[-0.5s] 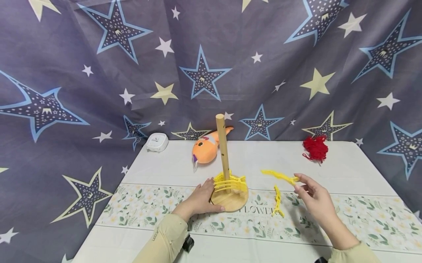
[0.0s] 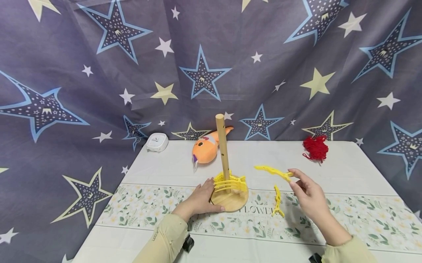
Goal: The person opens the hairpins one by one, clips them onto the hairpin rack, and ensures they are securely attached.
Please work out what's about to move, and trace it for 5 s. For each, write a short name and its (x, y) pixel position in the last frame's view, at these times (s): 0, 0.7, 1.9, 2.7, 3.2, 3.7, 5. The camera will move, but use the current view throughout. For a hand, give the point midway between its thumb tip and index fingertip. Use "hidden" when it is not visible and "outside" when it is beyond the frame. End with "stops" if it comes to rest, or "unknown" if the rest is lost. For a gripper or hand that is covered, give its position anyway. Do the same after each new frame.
yellow hairpin clip: (274, 172) (260, 171) (236, 173) (231, 175) stops
right hand: (283, 175) (269, 173) (243, 172) (237, 173) (241, 173) (257, 178) (272, 205)

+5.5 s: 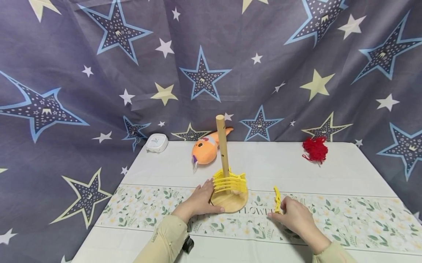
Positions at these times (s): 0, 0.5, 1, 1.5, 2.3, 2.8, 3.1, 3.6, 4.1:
yellow hairpin clip: (278, 200) (278, 200) (276, 189) (275, 182) (268, 172) (260, 172) (252, 172) (239, 171) (232, 170)
right hand: (270, 213) (274, 213) (275, 202) (277, 192) (276, 176) (270, 175) (262, 175) (247, 172) (239, 171)

